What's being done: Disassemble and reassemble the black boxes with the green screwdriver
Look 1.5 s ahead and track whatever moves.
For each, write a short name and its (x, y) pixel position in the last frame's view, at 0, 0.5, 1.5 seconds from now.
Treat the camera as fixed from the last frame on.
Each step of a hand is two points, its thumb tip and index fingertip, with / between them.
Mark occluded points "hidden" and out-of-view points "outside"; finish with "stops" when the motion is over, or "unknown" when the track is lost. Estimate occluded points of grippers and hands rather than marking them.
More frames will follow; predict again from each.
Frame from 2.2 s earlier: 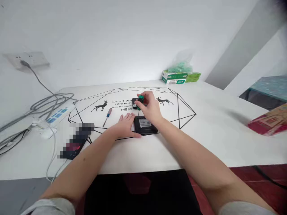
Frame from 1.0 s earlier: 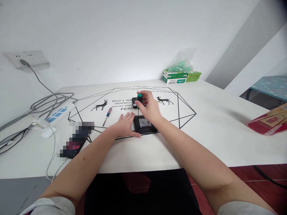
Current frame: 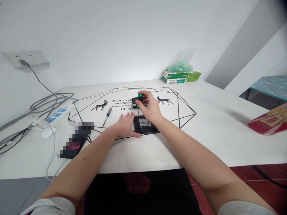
right hand: (137, 101)/(138, 94) (135, 102)/(137, 95) (140, 98)/(144, 91)

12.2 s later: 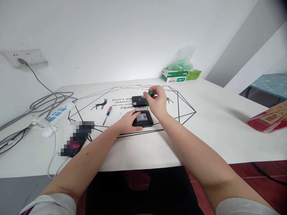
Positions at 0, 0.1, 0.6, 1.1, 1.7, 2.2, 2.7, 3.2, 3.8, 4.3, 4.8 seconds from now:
left hand: (144, 129)/(140, 113) (143, 129)/(140, 113) (141, 129)/(140, 114) (141, 130)/(138, 112) (141, 130)/(136, 111) (140, 130)/(136, 111) (141, 129)/(137, 112) (139, 130)/(137, 112) (140, 130)/(136, 112) (137, 118)/(136, 115) (131, 114)/(132, 117)
right hand: (145, 93)/(148, 93) (146, 92)/(148, 92) (148, 91)/(143, 92) (143, 94)/(147, 92) (142, 95)/(147, 92) (148, 94)/(144, 91) (148, 93)/(143, 91) (145, 95)/(145, 88) (143, 96)/(145, 88) stops

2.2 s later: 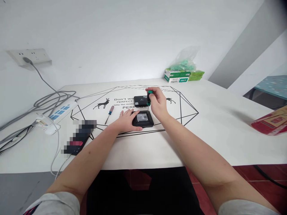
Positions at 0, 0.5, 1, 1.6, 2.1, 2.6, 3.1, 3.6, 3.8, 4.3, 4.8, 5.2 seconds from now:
green-handled screwdriver: (149, 99) (148, 99) (149, 97) (150, 97) (149, 96) (147, 97) (151, 95) (154, 101) (156, 103) (160, 109) stops
small blue and red screwdriver: (110, 113) (110, 113) (110, 113) (110, 113) (110, 113) (110, 113) (112, 108) (113, 102) (120, 104) (121, 104) (120, 104) (122, 104)
black box shell: (143, 122) (143, 122) (143, 122) (143, 122) (142, 122) (142, 122) (142, 122) (142, 122) (142, 122) (140, 123) (138, 123) (137, 123)
left hand: (142, 129)/(138, 111) (142, 129)/(139, 111) (141, 130)/(139, 112) (142, 130)/(138, 112) (138, 118)/(138, 115) (133, 114)/(134, 116) (118, 112)/(121, 111) (115, 105)/(114, 106) (119, 98)/(117, 101) (121, 99)/(117, 101) (119, 99)/(115, 101) (126, 102)/(119, 93)
right hand: (151, 94)/(147, 91) (151, 93)/(146, 91) (147, 95)/(147, 88) (145, 96)/(148, 88) (146, 93)/(151, 87) (144, 95)/(150, 88) (148, 92)/(153, 86) (156, 107)/(157, 105) (152, 106)/(153, 102) (144, 131)/(135, 113) (141, 130)/(133, 112) (139, 131)/(132, 112)

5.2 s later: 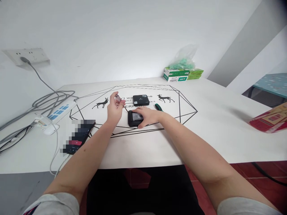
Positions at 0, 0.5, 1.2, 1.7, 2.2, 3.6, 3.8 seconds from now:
small blue and red screwdriver: (121, 103) (116, 106) (118, 105) (116, 106) (118, 108) hidden hidden
left hand: (124, 101)/(118, 93) (118, 103)/(110, 99) (121, 102)/(113, 95) (119, 103)/(111, 99) (120, 104)/(114, 100) (113, 109)/(111, 105) (121, 112)/(119, 104)

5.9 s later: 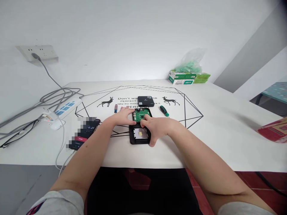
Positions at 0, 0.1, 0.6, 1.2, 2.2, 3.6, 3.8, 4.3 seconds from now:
black box shell: (142, 115) (142, 115) (138, 115) (142, 119) (143, 119) (136, 113) stops
green circuit board: (142, 116) (142, 116) (143, 118) (144, 120) (145, 109) (154, 111) (154, 111) (154, 114)
left hand: (135, 124)/(136, 112) (134, 124)/(136, 112) (136, 123)/(137, 113) (138, 124)/(137, 111) (135, 111)/(136, 102) (134, 119)/(130, 105) stops
right hand: (150, 147)/(144, 131) (142, 140)/(140, 128) (137, 116)/(134, 116) (138, 117)/(138, 116) (148, 103)/(149, 101) (159, 106)/(158, 104) (158, 106)/(157, 105) (155, 107)/(157, 106)

